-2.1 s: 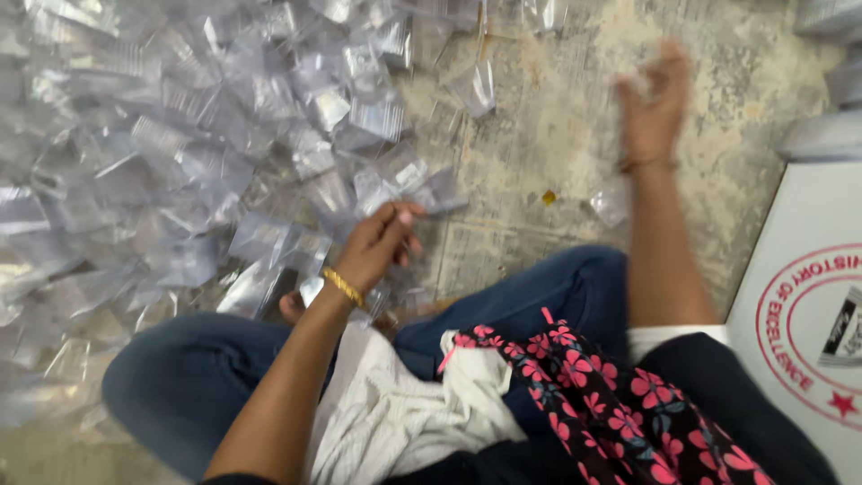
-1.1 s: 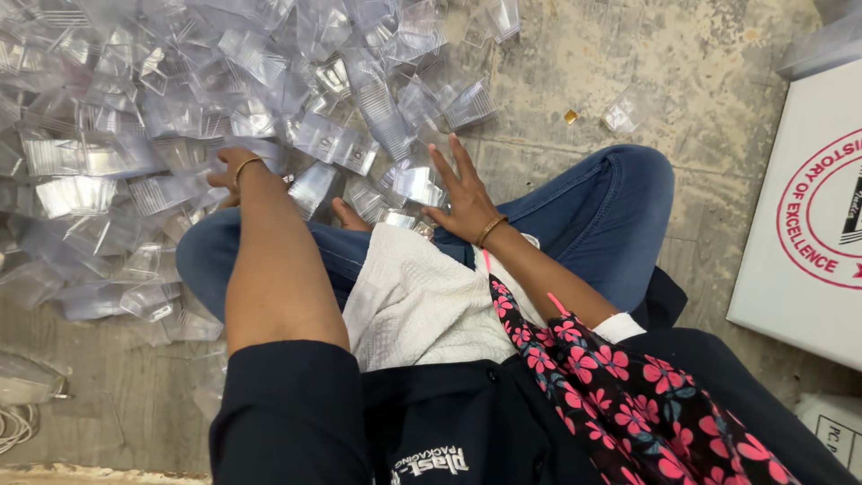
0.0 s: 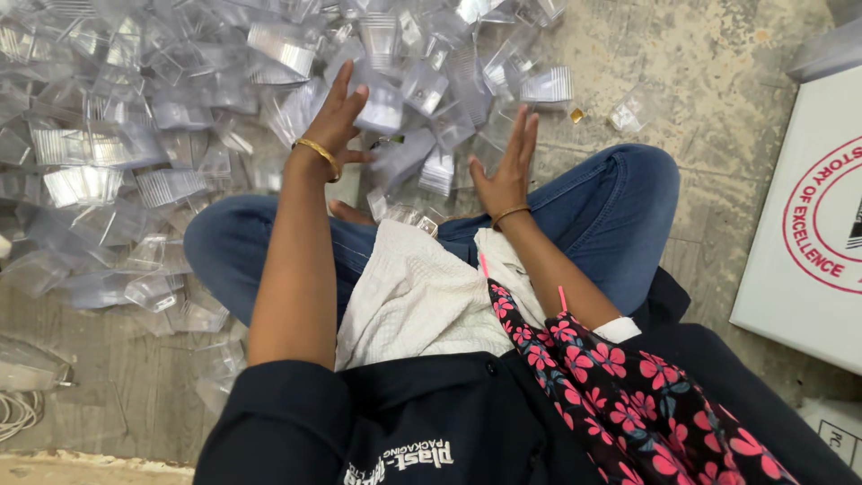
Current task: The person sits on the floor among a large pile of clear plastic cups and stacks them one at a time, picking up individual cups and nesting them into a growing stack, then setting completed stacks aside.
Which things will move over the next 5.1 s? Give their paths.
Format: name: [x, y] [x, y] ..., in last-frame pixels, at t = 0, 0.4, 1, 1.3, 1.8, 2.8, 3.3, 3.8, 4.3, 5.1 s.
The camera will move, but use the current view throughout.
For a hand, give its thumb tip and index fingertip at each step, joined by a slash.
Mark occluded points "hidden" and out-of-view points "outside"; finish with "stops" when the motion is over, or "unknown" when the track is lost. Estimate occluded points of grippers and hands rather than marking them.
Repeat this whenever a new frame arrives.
stack of clear plastic cups: hidden hidden hidden hidden hidden [425, 123] [425, 123] [425, 123] [425, 123] [441, 145]
short stack of clear plastic cups: [545, 86] [545, 86] [545, 86] [545, 86] [545, 86] [545, 86] [545, 86] [559, 77] [566, 102] [566, 102]
green utility knife: [397, 137] [397, 137] [397, 137] [359, 132] [120, 338] [213, 299] hidden hidden hidden hidden
left hand: [362, 95]/[341, 71] [345, 128]/[341, 132] [384, 133]/[338, 113] [346, 120]/[333, 104] [110, 322]/[61, 325] [256, 129]/[204, 99] [406, 111]/[405, 66] [300, 71]/[302, 60] [359, 85]/[363, 71] [435, 156]/[425, 113]
right hand: [472, 162]/[522, 109] [482, 158]/[521, 111] [480, 158]/[514, 110] [481, 155]/[517, 107] [476, 154]/[512, 109] [482, 164]/[516, 119] [491, 158]/[518, 118] [543, 88]/[569, 60] [426, 193]/[418, 151] [430, 174]/[449, 120]

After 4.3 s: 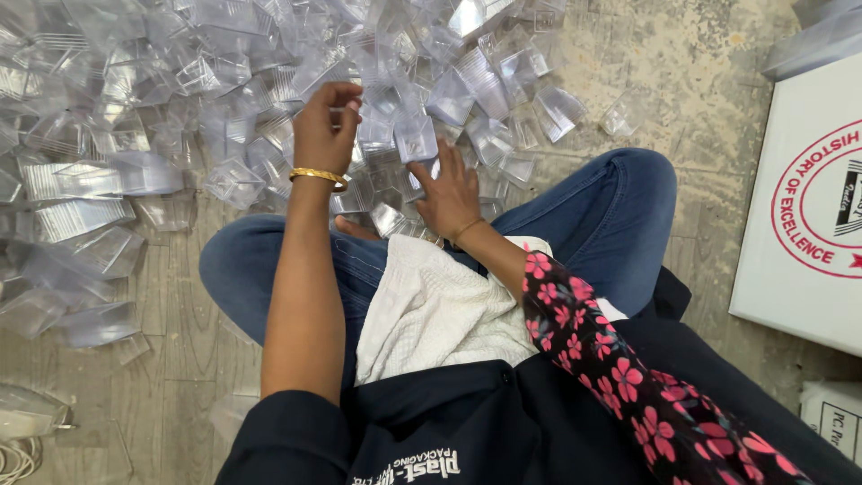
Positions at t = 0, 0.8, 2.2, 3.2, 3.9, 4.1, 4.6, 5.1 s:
stack of clear plastic cups: [415, 136] [438, 159] [497, 101] [438, 176] [435, 176] [426, 156] [421, 155] [415, 161]
clear plastic cup: [620, 119] [620, 119] [620, 119] [620, 119] [620, 119] [620, 119] [633, 122] [660, 133]
left hand: [353, 104]/[357, 91] [432, 170]/[419, 128] [445, 184]/[442, 121] [444, 162]/[450, 131] [436, 154]/[445, 124] [420, 138]/[425, 110] [411, 135]/[414, 104] [397, 122]/[416, 112]
right hand: [423, 206]/[413, 165] [429, 188]/[445, 134] [488, 89]/[528, 59] [472, 169]/[464, 176] [508, 153]/[507, 152] [616, 114]/[619, 114] [643, 138]/[649, 130] [492, 168]/[498, 118]

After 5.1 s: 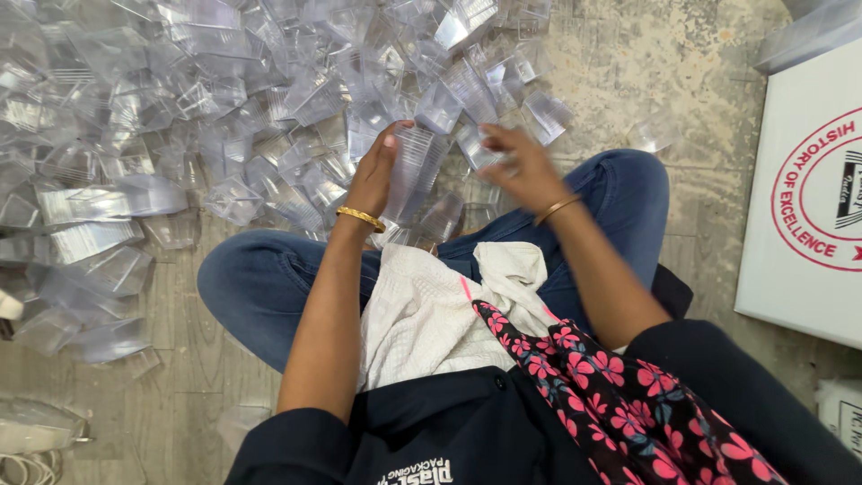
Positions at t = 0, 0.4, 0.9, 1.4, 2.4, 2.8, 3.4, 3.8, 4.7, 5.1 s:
stack of clear plastic cups: [411, 172] [421, 164] [417, 162] [423, 171] [391, 170] [430, 200] [419, 204] [411, 177] [427, 191] [431, 192]
short stack of clear plastic cups: [545, 116] [545, 116] [545, 116] [545, 116] [545, 116] [545, 116] [545, 116] [536, 124] [558, 96] [558, 96]
left hand: [390, 136]/[410, 124] [389, 132]/[402, 114] [388, 137]/[406, 122] [420, 157]/[417, 125] [375, 148]/[383, 126] [433, 177]/[431, 152] [431, 176]/[425, 153] [402, 157]/[409, 144] [438, 176]/[433, 151] [441, 177]/[434, 149]
right hand: [488, 175]/[491, 126] [416, 196]/[450, 125] [451, 176]/[453, 120] [443, 177]/[450, 149] [477, 169]/[472, 148] [461, 191]/[450, 165] [499, 167]/[497, 145] [567, 113]/[571, 99] [467, 191]/[456, 158] [465, 193]/[455, 161]

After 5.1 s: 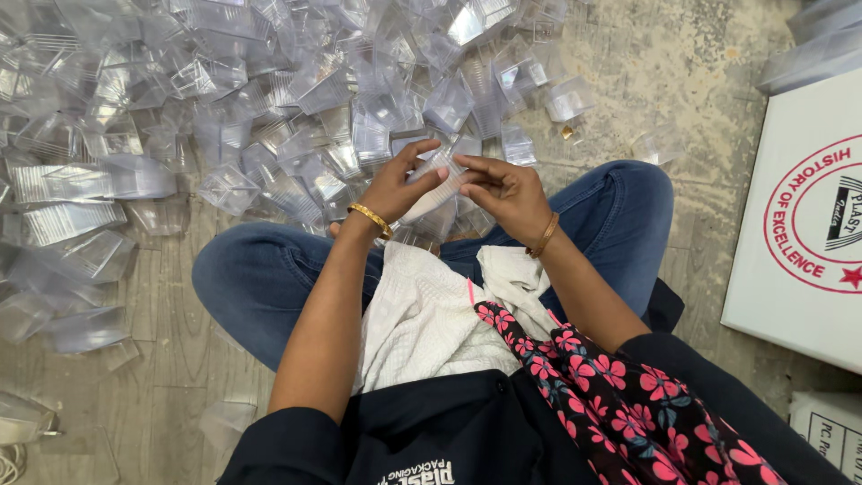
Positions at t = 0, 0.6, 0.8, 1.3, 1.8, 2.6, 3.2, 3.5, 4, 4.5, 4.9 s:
stack of clear plastic cups: [431, 189] [429, 181] [432, 178] [433, 188] [414, 173] [421, 184] [423, 186] [434, 197] [421, 192] [445, 193] [442, 168]
short stack of clear plastic cups: [568, 98] [574, 101] [568, 95] [568, 95] [581, 95] [587, 91] [587, 91] [587, 91] [588, 94] [480, 149] hidden
left hand: [443, 173]/[436, 144] [434, 168]/[428, 131] [434, 166]/[429, 135] [440, 172]/[435, 142] [415, 147]/[420, 144] [437, 166]/[421, 137] [428, 163]/[432, 140] [443, 171]/[443, 138] [432, 160]/[429, 173] [452, 182]/[451, 136] [434, 163]/[439, 108]
right hand: [466, 192]/[459, 158] [564, 122]/[569, 99] [496, 168]/[491, 134] [463, 189]/[458, 157] [581, 105]/[582, 84] [498, 153]/[496, 144] [490, 210]/[493, 193] [476, 181]/[468, 187] [553, 105]/[626, 77] [499, 167]/[496, 149] [522, 159]/[513, 142]

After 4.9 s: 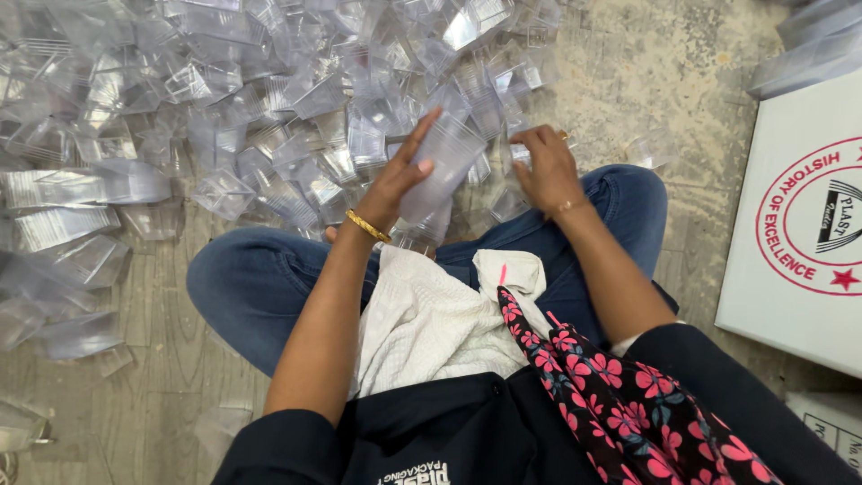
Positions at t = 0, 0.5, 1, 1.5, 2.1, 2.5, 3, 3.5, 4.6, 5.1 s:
stack of clear plastic cups: [438, 172] [438, 191] [447, 203] [429, 189] [442, 196] [428, 188] [414, 194] [567, 123] [653, 27] [653, 27]
clear plastic cup: [520, 151] [523, 159] [469, 177] hidden hidden hidden hidden hidden hidden hidden
left hand: [429, 167]/[435, 113] [433, 159]/[434, 147] [448, 176]/[462, 150] [417, 145]/[431, 132] [442, 169]/[448, 144] [398, 137]/[431, 131] [372, 151]/[420, 147] outside [349, 141]/[342, 144] [353, 137]/[350, 142]
right hand: [518, 163]/[509, 146] [541, 146]/[539, 138] [476, 169]/[477, 139] [503, 183]/[495, 166] [483, 132]/[465, 145] [491, 145]/[477, 113] [430, 234]/[414, 171] [540, 143]/[579, 108] [560, 93]/[566, 74] [428, 107]/[423, 98]

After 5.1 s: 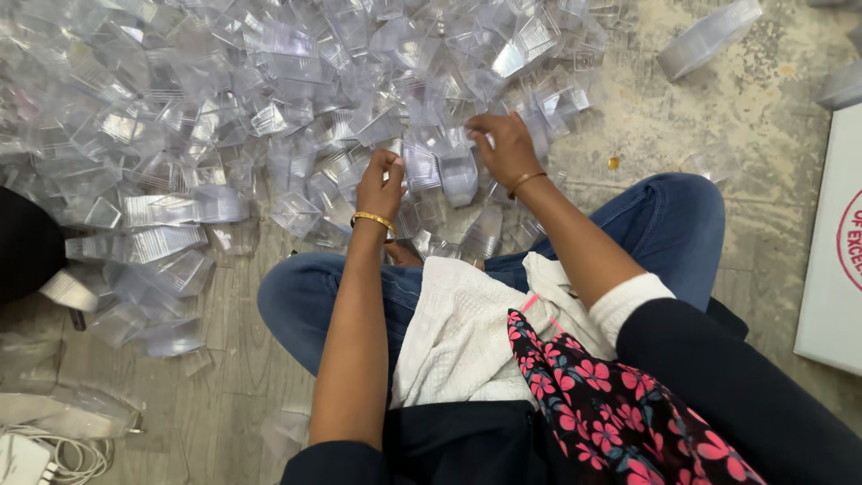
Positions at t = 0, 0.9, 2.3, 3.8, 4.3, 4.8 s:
clear ribbed plastic cup: hidden [417, 205] [489, 214] [505, 222] [504, 218] [552, 209]
left hand: [406, 162]/[403, 167] [415, 166]/[419, 159] [499, 239]/[491, 159] [514, 258]/[510, 172] [506, 246]/[507, 179] [505, 240]/[508, 187]
right hand: [476, 132]/[471, 124] [529, 207]/[534, 199] [507, 214]/[502, 192] [510, 220]/[502, 203] [513, 213]/[510, 195] [568, 207]/[559, 184]

